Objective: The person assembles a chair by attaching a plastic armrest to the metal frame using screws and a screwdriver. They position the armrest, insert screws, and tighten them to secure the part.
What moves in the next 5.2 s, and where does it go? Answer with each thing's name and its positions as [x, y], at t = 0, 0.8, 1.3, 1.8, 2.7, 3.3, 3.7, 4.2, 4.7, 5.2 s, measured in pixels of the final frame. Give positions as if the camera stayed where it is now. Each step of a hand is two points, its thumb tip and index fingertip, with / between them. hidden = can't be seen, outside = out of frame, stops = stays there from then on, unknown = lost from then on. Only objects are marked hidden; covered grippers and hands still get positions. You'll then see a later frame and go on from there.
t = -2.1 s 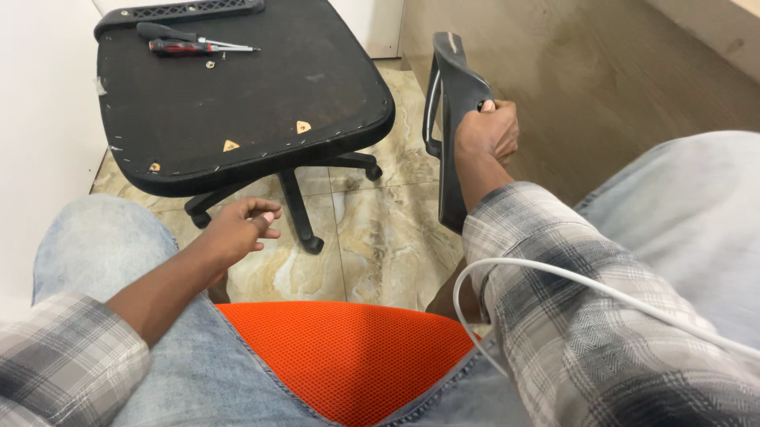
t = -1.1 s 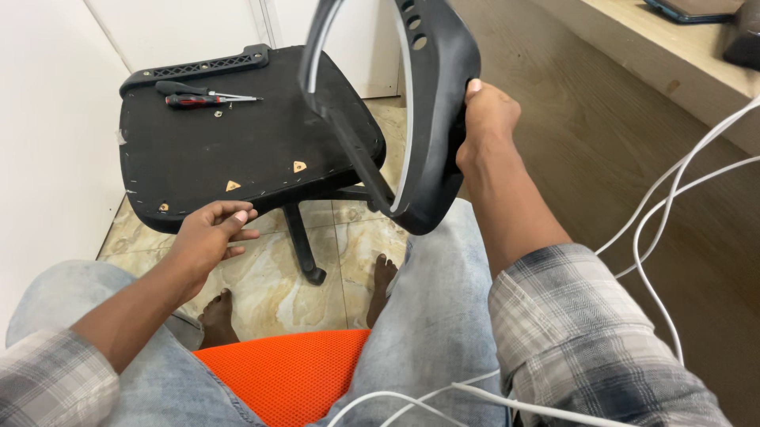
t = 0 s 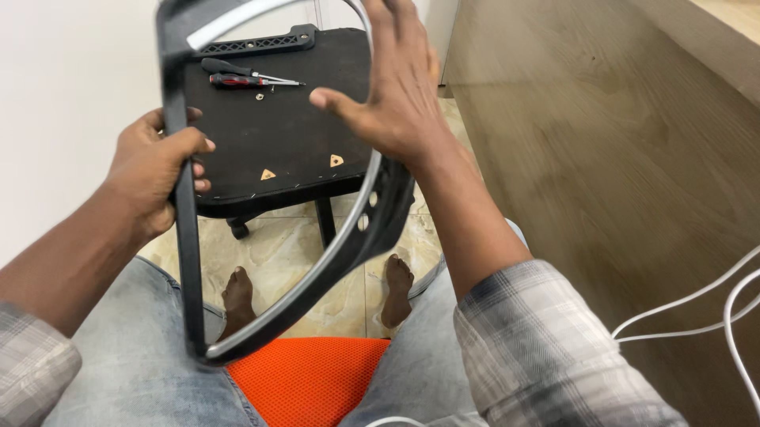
black plastic armrest with silver trim: [285, 190] [260, 140] [256, 165] [256, 173] [257, 183] [249, 189] [248, 190] [233, 185] [247, 187] [252, 194]
left hand: [208, 144]/[197, 116] [201, 215]/[175, 181] [164, 222]/[136, 201] [163, 227]/[140, 197] [166, 234]/[138, 200] [164, 235]/[130, 204] [153, 239]/[134, 203] [142, 230]/[117, 193] [158, 232]/[128, 194] [166, 242]/[144, 206]
right hand: [313, 102]/outside [367, 159]/[386, 146] [345, 192]/[374, 185] [344, 201]/[371, 196] [343, 214]/[371, 202] [337, 219]/[366, 211] [337, 219]/[365, 208] [324, 218]/[350, 211] [330, 216]/[359, 207] [333, 219]/[358, 207]

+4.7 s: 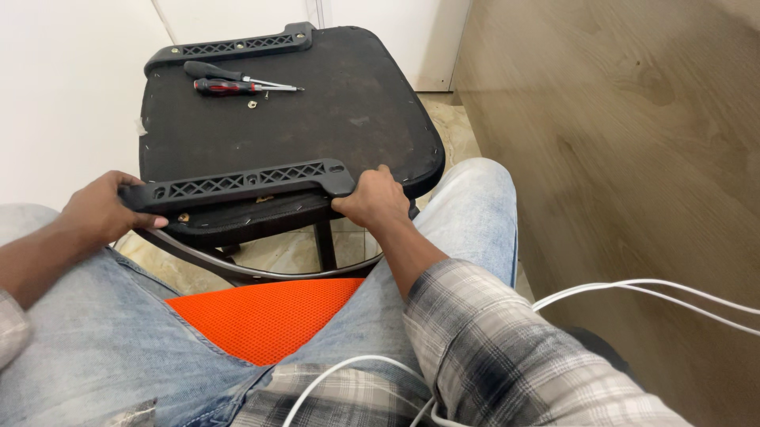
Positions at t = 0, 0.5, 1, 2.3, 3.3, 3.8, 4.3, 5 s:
black plastic armrest with silver trim: [249, 181] [254, 188] [257, 193] [253, 203] [254, 202] [256, 196] [254, 187] [258, 184]
left hand: [162, 227]/[134, 191] [170, 237]/[149, 201] [171, 240]/[151, 209] [160, 245]/[151, 205] [159, 238]/[143, 205] [182, 208]/[197, 234] [188, 192]/[202, 216] [195, 192]/[204, 212]
right hand: [332, 207]/[361, 199] [335, 211]/[360, 200] [338, 215]/[361, 199] [333, 229]/[350, 198] [336, 222]/[355, 194] [339, 215]/[360, 188] [340, 208]/[351, 178] [345, 209]/[353, 170]

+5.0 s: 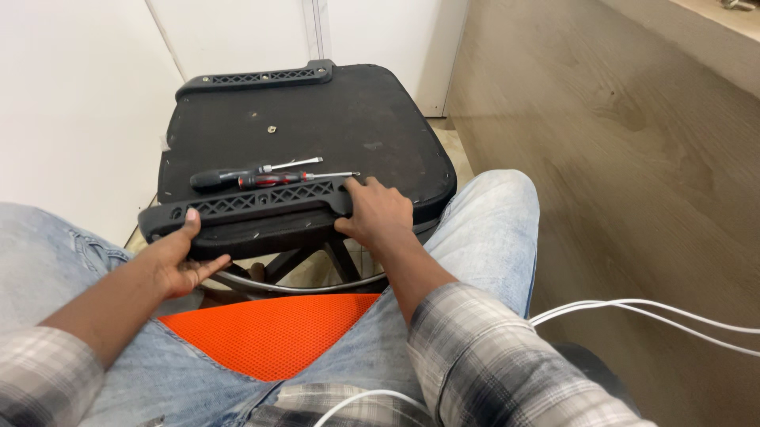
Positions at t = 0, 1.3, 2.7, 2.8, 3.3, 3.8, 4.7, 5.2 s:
black plastic armrest with silver trim: [259, 202] [242, 205] [245, 216] [243, 212] [248, 219] [263, 226] stops
left hand: [198, 209]/[205, 230] [194, 237]/[139, 217] [181, 249]/[146, 219] [179, 247]/[143, 219] [186, 248]/[148, 217] [199, 255]/[160, 221] stops
right hand: [342, 225]/[350, 188] [321, 242]/[333, 198] [323, 243]/[337, 193] [314, 208]/[336, 188] [296, 189]/[299, 188] [297, 183]/[282, 177] [286, 161]/[281, 166] [269, 134]/[261, 117]

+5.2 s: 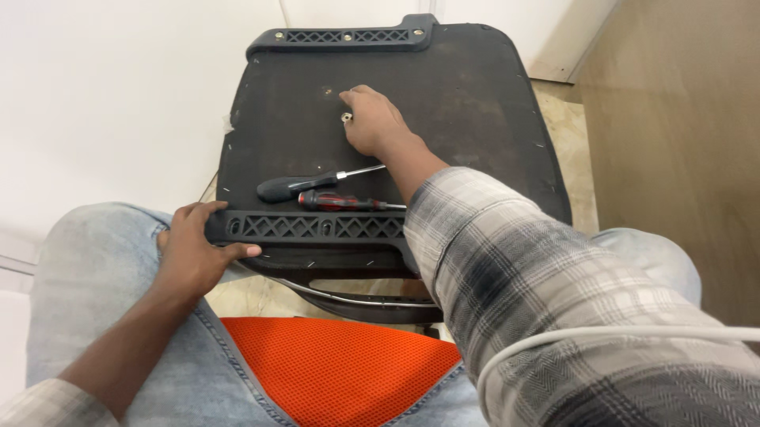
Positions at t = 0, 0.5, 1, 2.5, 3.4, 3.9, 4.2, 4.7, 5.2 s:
black plastic armrest with silver trim: [325, 228] [315, 227] [314, 219] [294, 285] [306, 287] [317, 284] [316, 279] [313, 283] [300, 276]
black chair seat: [389, 140] [389, 140] [389, 140] [389, 140] [389, 140] [369, 170] [366, 166] stops
small metal washer: [347, 117] [375, 151] [411, 196] [440, 265] [444, 263] [564, 224] [558, 227] [548, 229] [538, 230]
short metal screw: hidden hidden [424, 182] [459, 257] [465, 260] hidden hidden hidden hidden
red and black screwdriver: [348, 203] [348, 203] [348, 203] [348, 203] [348, 203] [348, 203] [348, 203] [334, 228] [335, 218]
left hand: [258, 256]/[222, 210] [245, 252]/[209, 208] [241, 244]/[208, 199] [374, 305]/[370, 245] [381, 290]/[366, 242] [384, 288]/[375, 233] [384, 286]/[373, 235] [381, 288]/[387, 240] [373, 287]/[360, 249]
right hand: [351, 118]/[345, 94] [368, 121]/[361, 113] [411, 183]/[415, 165] [442, 247]/[445, 234] [444, 254]/[448, 237] [567, 219]/[571, 208] [564, 221]/[563, 211] [549, 222]/[554, 211] [543, 223]/[549, 212]

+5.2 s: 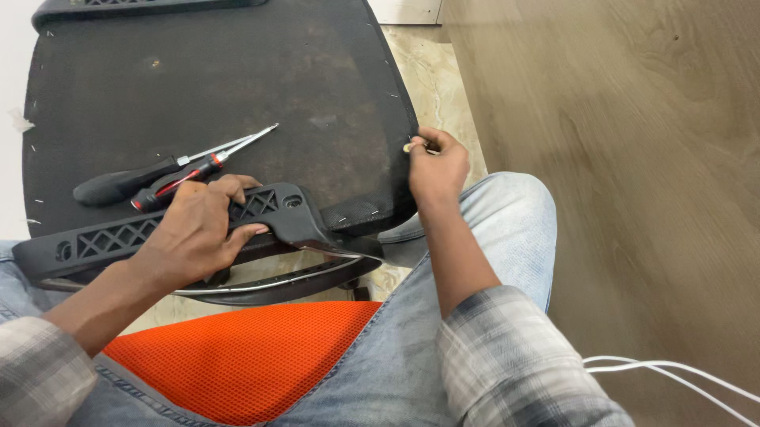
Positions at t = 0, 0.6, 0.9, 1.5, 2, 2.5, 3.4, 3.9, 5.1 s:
black plastic armrest with silver trim: [166, 229] [164, 229] [160, 230] [157, 230] [164, 217] [160, 214] [186, 207] [263, 173] [263, 173]
small metal washer: [408, 147] [365, 167] [342, 178] [291, 201] hidden hidden [290, 197] stops
left hand: [264, 232]/[245, 200] [267, 232]/[234, 189] [264, 233]/[236, 187] [266, 231]/[236, 187] [275, 224]/[258, 185] [274, 222]/[260, 187] [269, 223]/[271, 178] [364, 81]/[359, 56] outside
right hand: [416, 141]/[421, 131] [302, 193]/[296, 176] [293, 210]/[282, 201] [310, 178]/[304, 162] [291, 194]/[287, 173] [299, 195]/[295, 175] [313, 189]/[313, 180] [389, 80]/[386, 83] outside

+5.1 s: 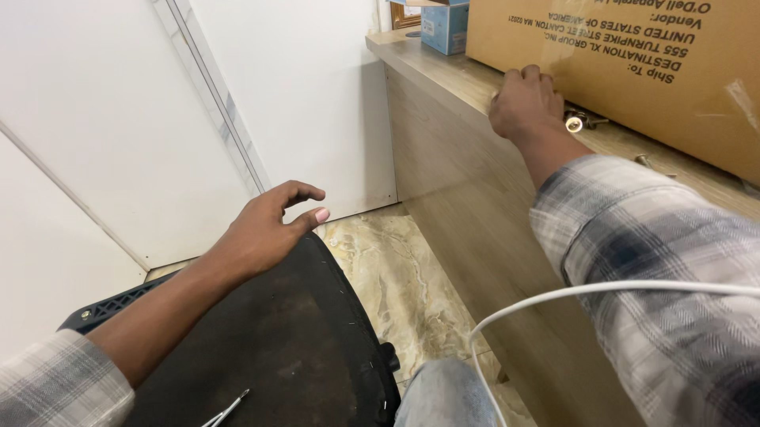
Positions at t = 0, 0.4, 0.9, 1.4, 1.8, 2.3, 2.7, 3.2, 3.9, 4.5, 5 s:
long metal screw: hidden hidden hidden hidden [531, 124] [528, 118] [422, 177] [262, 267] outside outside outside
left hand: [327, 211]/[319, 194] [313, 223]/[310, 214] [310, 229]/[308, 221] [309, 233]/[307, 224] [310, 236]/[308, 229] [309, 259]/[308, 253] [297, 285]/[297, 277] [256, 315]/[271, 318] outside [180, 420]/[224, 410] outside
right hand: [496, 96]/[514, 81] [506, 94]/[517, 80] [504, 99]/[501, 96] [487, 89]/[509, 93] [531, 40]/[534, 71] [546, 123]/[548, 113] [568, 62]/[582, 78] [264, 282]/[281, 284] outside outside outside

